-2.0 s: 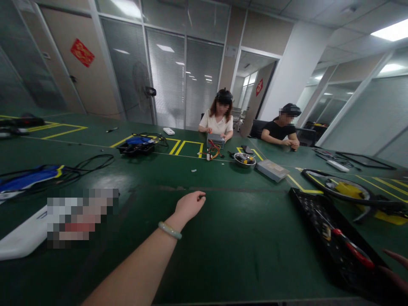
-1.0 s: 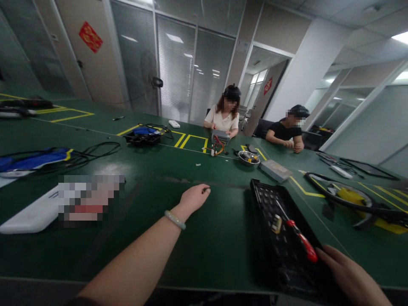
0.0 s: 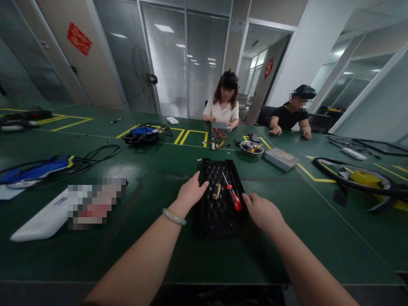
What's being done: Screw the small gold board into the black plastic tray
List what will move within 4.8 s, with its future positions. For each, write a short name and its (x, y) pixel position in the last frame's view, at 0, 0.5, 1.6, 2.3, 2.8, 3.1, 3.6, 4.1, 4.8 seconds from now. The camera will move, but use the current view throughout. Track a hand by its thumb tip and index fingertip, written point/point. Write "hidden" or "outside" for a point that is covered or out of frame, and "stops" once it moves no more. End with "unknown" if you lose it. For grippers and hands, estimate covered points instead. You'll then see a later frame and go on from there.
small gold board: (217, 191) (218, 191) (217, 192) (218, 191) (218, 190) (224, 200) (223, 205) (222, 198) (225, 192)
left hand: (208, 181)/(203, 175) (219, 195)/(216, 191) (216, 192)/(217, 191) (218, 192)/(217, 191) (217, 190)/(214, 192) (220, 200)/(219, 200) (220, 204)/(219, 204) (222, 195)/(221, 193) (222, 192)/(224, 184)
right hand: (245, 195)/(249, 203) (231, 194)/(232, 188) (214, 231)/(210, 226) (229, 206)/(225, 206) (229, 203)/(226, 201) (230, 199)/(227, 185) (230, 203)/(228, 203) (230, 200)/(226, 193) (233, 194)/(229, 184)

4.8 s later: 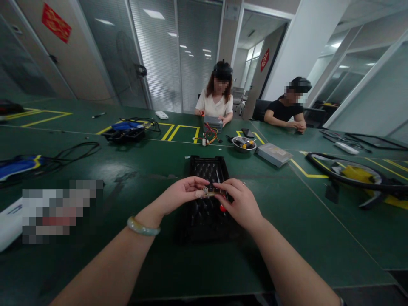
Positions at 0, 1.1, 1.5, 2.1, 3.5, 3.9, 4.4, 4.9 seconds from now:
small gold board: (210, 193) (206, 221) (205, 227) (219, 193) (205, 211) (205, 220) (206, 236) (203, 236)
left hand: (205, 194)/(208, 184) (198, 179)/(201, 176) (199, 180)/(202, 177) (213, 197)/(213, 201) (209, 203)/(210, 210) (199, 181)/(201, 183) stops
right hand: (218, 195)/(214, 185) (211, 227)/(206, 216) (211, 231)/(206, 223) (211, 203)/(217, 184) (213, 207)/(212, 207) (215, 216)/(213, 218) (215, 230)/(214, 231) (212, 231)/(211, 232)

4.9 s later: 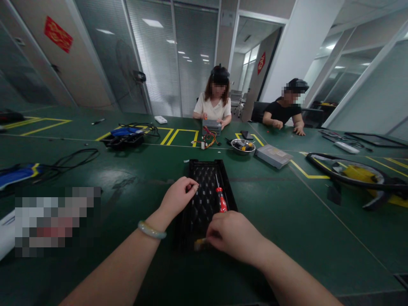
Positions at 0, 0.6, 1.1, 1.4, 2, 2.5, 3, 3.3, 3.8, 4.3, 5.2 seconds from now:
left hand: (197, 186)/(198, 187) (197, 186)/(197, 187) (197, 186)/(198, 187) (196, 186)/(198, 187) (192, 186)/(198, 181) (190, 185)/(197, 179) (191, 185)/(197, 180) (190, 185)/(197, 180) (192, 185)/(197, 180) (208, 215)/(214, 215) (207, 218)/(210, 220)
right hand: (211, 238)/(210, 239) (208, 239)/(208, 240) (209, 240)/(208, 240) (204, 245)/(201, 241) (202, 244)/(202, 242) (204, 242)/(205, 241) (205, 241)/(205, 242) (205, 241)/(205, 241) (206, 229)/(205, 226) (218, 217)/(214, 202) (222, 212)/(213, 203)

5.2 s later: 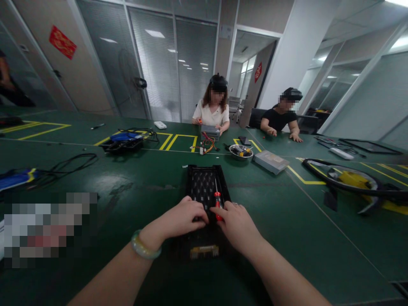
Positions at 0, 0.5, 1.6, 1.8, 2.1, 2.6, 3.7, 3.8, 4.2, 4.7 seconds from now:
tiny screw: hidden hidden (209, 207) (210, 207) (210, 211) hidden (197, 222) (196, 228) (193, 235) hidden
left hand: (205, 225)/(208, 227) (203, 216)/(204, 218) (210, 212)/(212, 207) (208, 207)/(210, 206) (208, 212)/(209, 212) (201, 199)/(199, 202) (197, 219)/(195, 217) (196, 226)/(194, 224) (193, 235)/(190, 234) (193, 247)/(190, 246)
right hand: (220, 219)/(211, 209) (222, 214)/(216, 205) (214, 206)/(212, 205) (214, 207)/(213, 207) (214, 210)/(212, 210) (206, 255)/(202, 247) (217, 236)/(210, 237) (214, 241)/(207, 241) (215, 240)/(213, 240) (214, 237)/(217, 243)

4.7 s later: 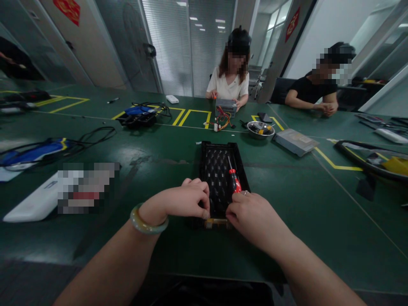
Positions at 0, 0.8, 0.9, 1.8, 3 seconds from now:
left hand: (208, 218)/(205, 217) (212, 211)/(206, 210) (214, 210)/(207, 209) (215, 205)/(212, 205) (211, 184)/(214, 184)
right hand: (229, 211)/(232, 217) (232, 213)/(231, 217) (232, 214)/(231, 218) (228, 214)/(230, 217) (245, 181)/(243, 177)

